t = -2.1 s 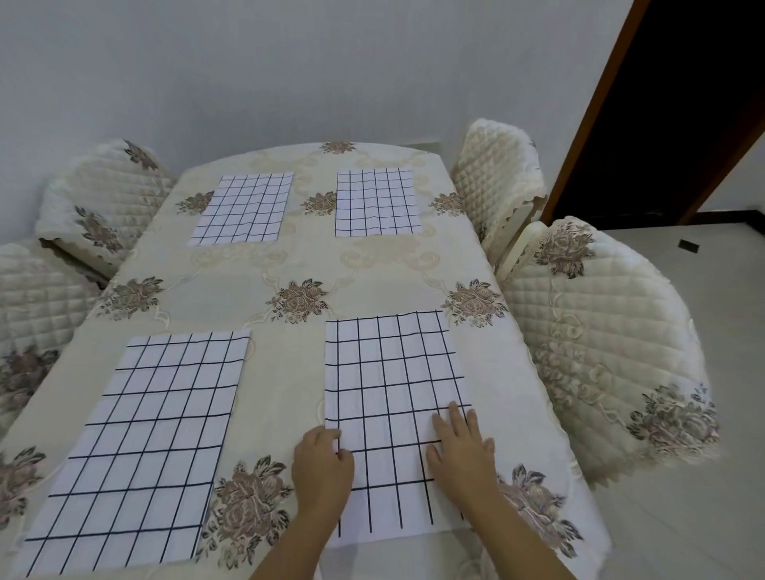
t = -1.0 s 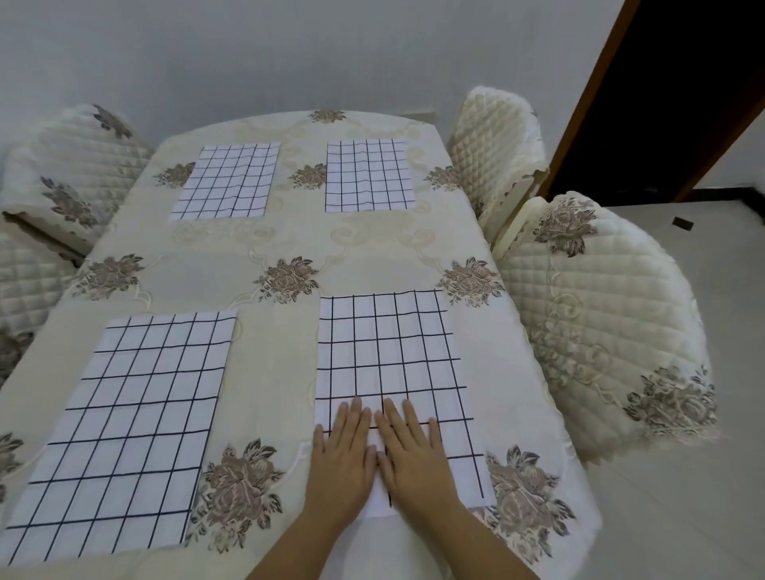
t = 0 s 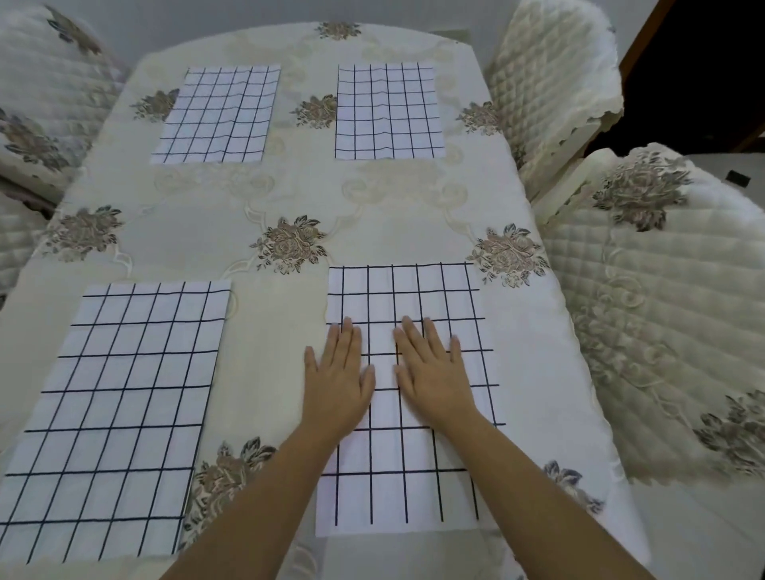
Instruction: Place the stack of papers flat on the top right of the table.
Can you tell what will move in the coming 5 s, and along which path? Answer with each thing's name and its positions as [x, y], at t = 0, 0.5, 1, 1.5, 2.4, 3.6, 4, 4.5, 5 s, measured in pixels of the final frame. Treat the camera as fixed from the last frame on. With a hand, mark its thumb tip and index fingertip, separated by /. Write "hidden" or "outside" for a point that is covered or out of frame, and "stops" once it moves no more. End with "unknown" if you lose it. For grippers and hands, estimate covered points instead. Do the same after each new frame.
white grid-patterned placemat: [123, 405] [123, 405] [123, 405] [123, 405] [127, 407] [143, 399] [158, 388] stops
left hand: [368, 371]/[354, 344] [347, 304]/[331, 272] [329, 350]/[307, 310] [307, 452]/[295, 396] [32, 464]/[26, 434] [78, 428]/[84, 395] [97, 412]/[105, 381] [104, 412]/[111, 380] [97, 424]/[99, 382]
right hand: [399, 368]/[400, 342] [424, 292]/[425, 265] [468, 334]/[489, 300] [472, 410]/[496, 378] [178, 440]/[210, 425] [212, 408]/[219, 408] [229, 400]/[238, 404] [229, 399]/[236, 406] [224, 414]/[232, 415]

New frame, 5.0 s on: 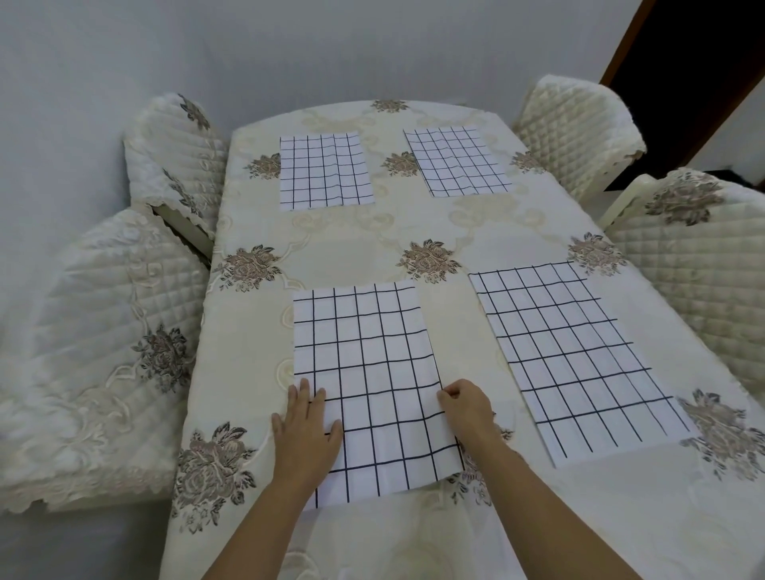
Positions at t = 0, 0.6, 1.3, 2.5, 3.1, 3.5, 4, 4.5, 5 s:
left hand: [336, 413]/[319, 381] [331, 413]/[318, 384] [370, 437]/[363, 401] [320, 369]/[306, 354] [347, 326]/[338, 310] [315, 308]/[306, 290] [298, 350]/[278, 326] [295, 422]/[270, 389] [287, 469]/[272, 446]
right hand: [444, 388]/[443, 392] [444, 385]/[442, 392] [374, 430]/[370, 407] [398, 352]/[404, 326] [366, 316]/[370, 290] [390, 300]/[396, 277] [416, 343]/[428, 311] [437, 412]/[450, 369] [457, 456]/[460, 405]

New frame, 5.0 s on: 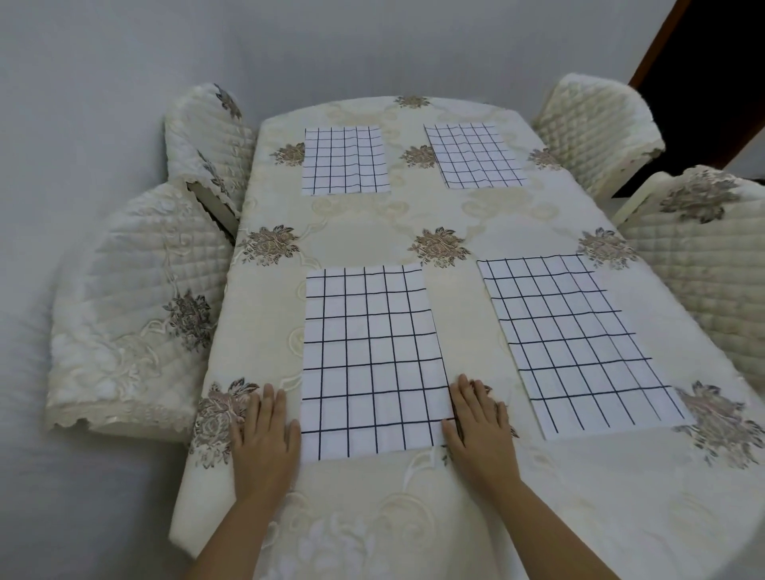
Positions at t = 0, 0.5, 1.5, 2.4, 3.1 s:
left hand: [294, 421]/[282, 403] [327, 452]/[303, 436] [545, 405]/[564, 390] [571, 417]/[551, 391] [522, 441]/[504, 413]
right hand: [452, 420]/[459, 377] [474, 393]/[466, 405] [633, 359]/[620, 355] [573, 397]/[556, 377] [671, 391]/[660, 367]

